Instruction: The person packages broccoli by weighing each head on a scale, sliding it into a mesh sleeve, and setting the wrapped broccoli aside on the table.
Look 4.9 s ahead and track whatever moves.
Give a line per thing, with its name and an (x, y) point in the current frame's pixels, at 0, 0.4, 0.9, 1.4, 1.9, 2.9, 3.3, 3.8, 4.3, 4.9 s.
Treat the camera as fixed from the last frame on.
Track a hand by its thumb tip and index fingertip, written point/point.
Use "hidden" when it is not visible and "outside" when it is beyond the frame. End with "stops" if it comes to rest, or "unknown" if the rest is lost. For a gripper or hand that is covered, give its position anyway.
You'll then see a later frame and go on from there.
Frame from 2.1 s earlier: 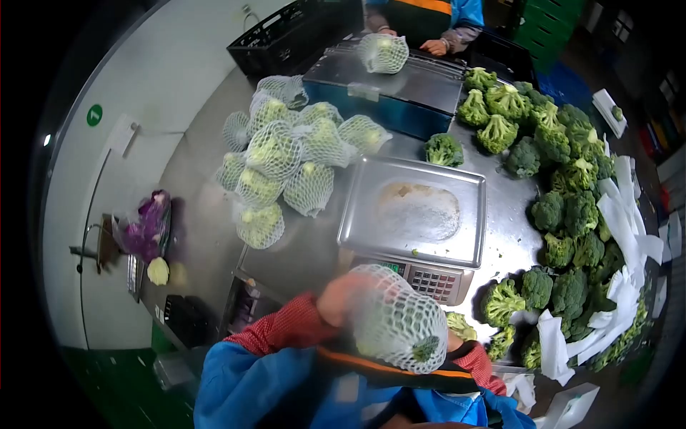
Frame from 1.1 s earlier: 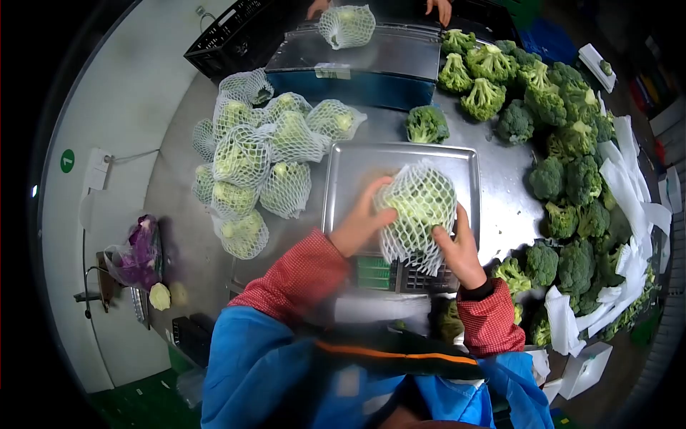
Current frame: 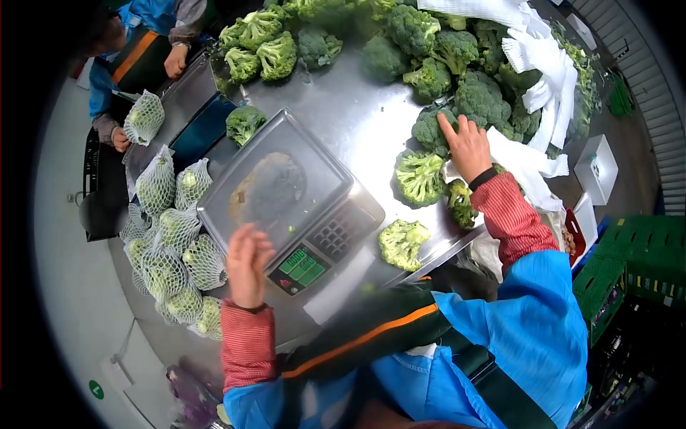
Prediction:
broccoli head: (434, 131) (412, 103) (287, 178) (283, 179) (283, 179) (283, 179) (283, 179) (334, 277) (322, 302) (284, 212)
white foam mesh sleeve: (343, 287) (343, 287) (360, 266) (368, 267) (369, 286) (342, 254) (296, 168) (335, 269) (322, 295) (293, 217)
left hand: (249, 239)/(250, 225) (310, 279)/(314, 268) (356, 285)/(347, 267) (358, 254)/(364, 244) (347, 259)/(355, 261) (320, 279)/(333, 265) (252, 171)/(257, 172) (276, 273)/(294, 258) (259, 300)/(267, 286) (275, 270)/(269, 263)
right hand: (459, 138)/(446, 116) (422, 115)/(440, 83) (308, 167)/(324, 155) (368, 228)/(366, 204) (350, 247)/(354, 242) (347, 235)/(331, 226) (323, 132)/(321, 142) (351, 202)/(333, 222) (319, 270)/(303, 264) (329, 202)/(337, 231)

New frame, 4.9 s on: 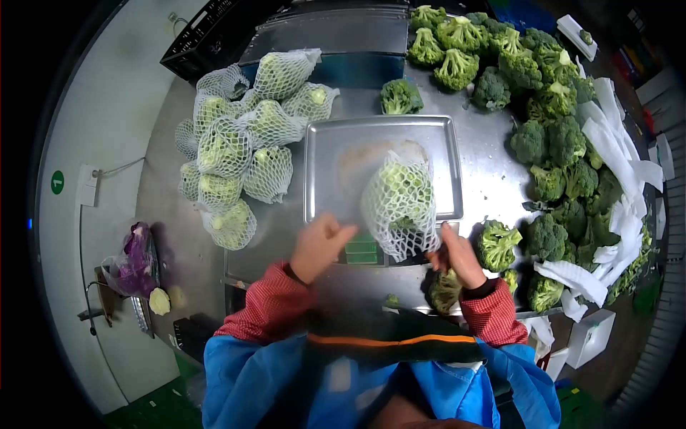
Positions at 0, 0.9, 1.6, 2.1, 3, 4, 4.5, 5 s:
broccoli head: (402, 198) (233, 81) (248, 92) stops
white foam mesh sleeve: (402, 207) (233, 81) (248, 92) stops
broccoli head: (547, 238) (547, 238) (557, 239) (540, 218) (434, 181) stops
white foam mesh sleeve: hidden hidden hidden hidden (583, 304) (457, 273) (429, 297) (394, 321)
left hand: (353, 236)/(346, 224) (239, 91)/(211, 85) (345, 245)/(344, 223) (386, 280)/(390, 270) (406, 279)/(409, 271) (449, 247)/(451, 238) (450, 259)/(457, 260) (414, 276)/(425, 279)
right hand: (448, 221)/(429, 246) (463, 237)/(470, 226) (529, 235)/(548, 221) (534, 228)/(547, 215) (548, 260)/(575, 239) (482, 226)/(490, 217) (473, 235)/(475, 236) (435, 276)/(436, 278)

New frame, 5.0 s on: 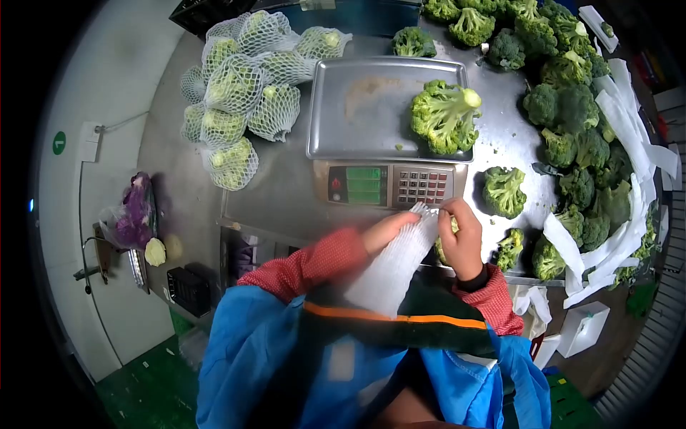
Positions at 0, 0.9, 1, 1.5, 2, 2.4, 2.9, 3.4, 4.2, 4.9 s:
white foam mesh sleeve: (394, 263) (378, 238) (375, 252) (388, 263) (392, 273) (405, 281) (404, 244) (432, 205) (436, 195) (438, 190)
small broccoli floret: (512, 242) (512, 242) (512, 242) (519, 224) (498, 202) (433, 209) (469, 129) (458, 135) (453, 133) (459, 138)
left hand: (418, 215)/(429, 221) (413, 239)/(412, 245) (412, 232)/(410, 243) (419, 244)/(416, 246) (421, 244)/(424, 236) (420, 207)/(425, 199) (406, 173)/(413, 168) (422, 144)/(420, 134) (422, 131)/(417, 116) (416, 126)/(411, 110)
right hand: (441, 212)/(442, 216) (465, 250)/(465, 244) (498, 245)/(496, 243) (526, 232)/(532, 217) (504, 217)/(518, 186) (441, 224)/(451, 197) (428, 140)/(454, 131) (437, 148)/(447, 132) (447, 126)/(457, 127) (464, 127)/(459, 137)

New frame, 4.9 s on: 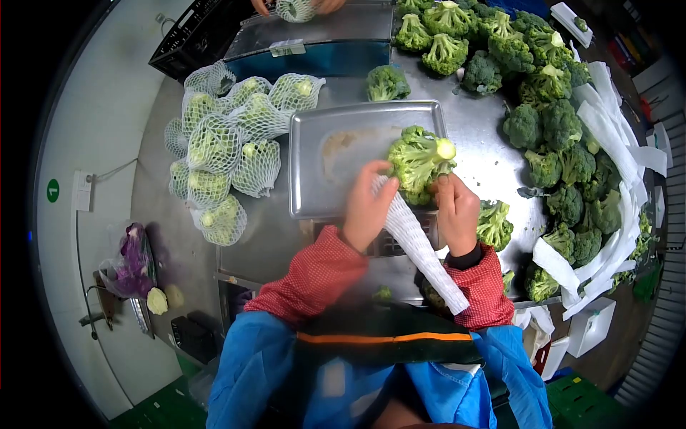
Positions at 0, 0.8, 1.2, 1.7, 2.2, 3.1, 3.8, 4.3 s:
broccoli head: (419, 163) (421, 166) (421, 166) (421, 166) (421, 166) (394, 307) (400, 287) (400, 181)
white foam mesh sleeve: (419, 245) (354, 278) (404, 275) (435, 263) (424, 157) (400, 288) (397, 277) (402, 191)
left hand: (392, 183)/(387, 166) (391, 247)/(396, 233) (373, 239)/(392, 242) (391, 274)/(406, 252) (383, 144)/(383, 155) (350, 259)/(375, 248) (350, 235)/(378, 233) (381, 237)/(384, 240)
right hand: (440, 180)/(437, 189) (432, 249)/(423, 238) (415, 297)/(398, 279) (484, 235)/(468, 223) (467, 129)/(448, 140) (462, 230)/(438, 233) (420, 264)/(401, 253) (439, 193)/(416, 196)

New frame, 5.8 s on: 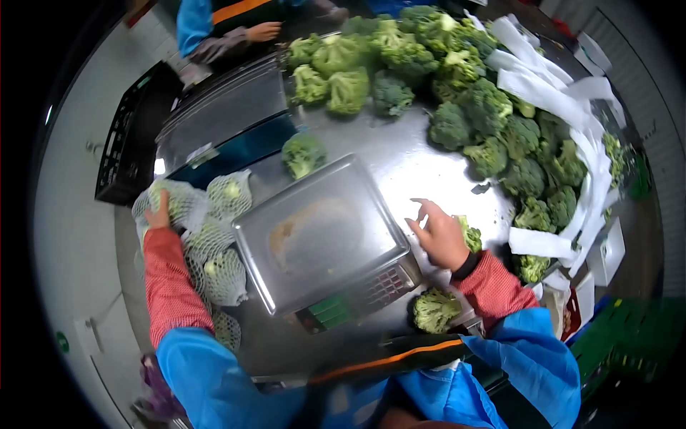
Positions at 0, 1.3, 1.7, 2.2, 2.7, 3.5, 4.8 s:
broccoli head: (169, 201) (193, 115) stops
white foam mesh sleeve: (171, 202) (196, 115) stops
broccoli head: (485, 107) (338, 230) (338, 222) stops
white foam mesh sleeve: (536, 94) (536, 94) (545, 111) (470, 214) (451, 317) (373, 359) (397, 312)
left hand: (166, 197)/(145, 206) (346, 325)/(344, 309) (382, 325)/(384, 317) (433, 304)/(420, 266) (445, 290)/(447, 285) (373, 299)/(396, 297) (375, 327)/(390, 306)
right hand: (410, 225)/(415, 199) (362, 272)/(352, 262) (513, 116)/(512, 112) (474, 202)/(480, 196) (458, 285)/(461, 249) (404, 288)/(409, 288) (428, 262)/(404, 255)

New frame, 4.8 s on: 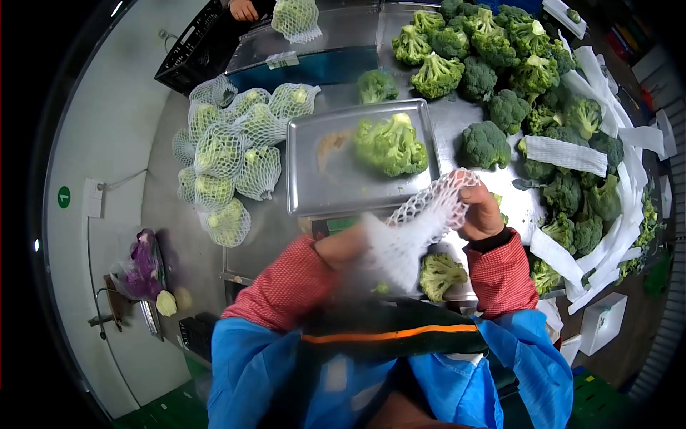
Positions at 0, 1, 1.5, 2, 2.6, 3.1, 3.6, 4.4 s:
broccoli head: (390, 146) (377, 272) (376, 231) (272, 90) (263, 81) stops
white foam mesh sleeve: (420, 225) (391, 252) (375, 231) (277, 88) (266, 79) stops
broccoli head: (485, 145) (485, 145) (485, 145) (485, 145) (481, 133) (405, 156) stops
white foam mesh sleeve: (565, 154) (565, 154) (565, 154) (565, 154) (565, 154) (572, 156) (446, 244) (404, 256)
left hand: (391, 239)/(411, 231) (349, 219)/(372, 221) (322, 215)/(327, 193) (247, 98)/(263, 92) (339, 164)/(353, 159) (399, 258)/(416, 245) (446, 226)/(448, 209) (403, 202)/(423, 210)
right hand: (463, 192)/(445, 179) (473, 198)/(436, 210) (391, 215)/(372, 203) (426, 155)/(442, 128) (503, 133)/(511, 135) (524, 138)/(533, 128) (457, 222)/(470, 188) (423, 205)/(427, 199)

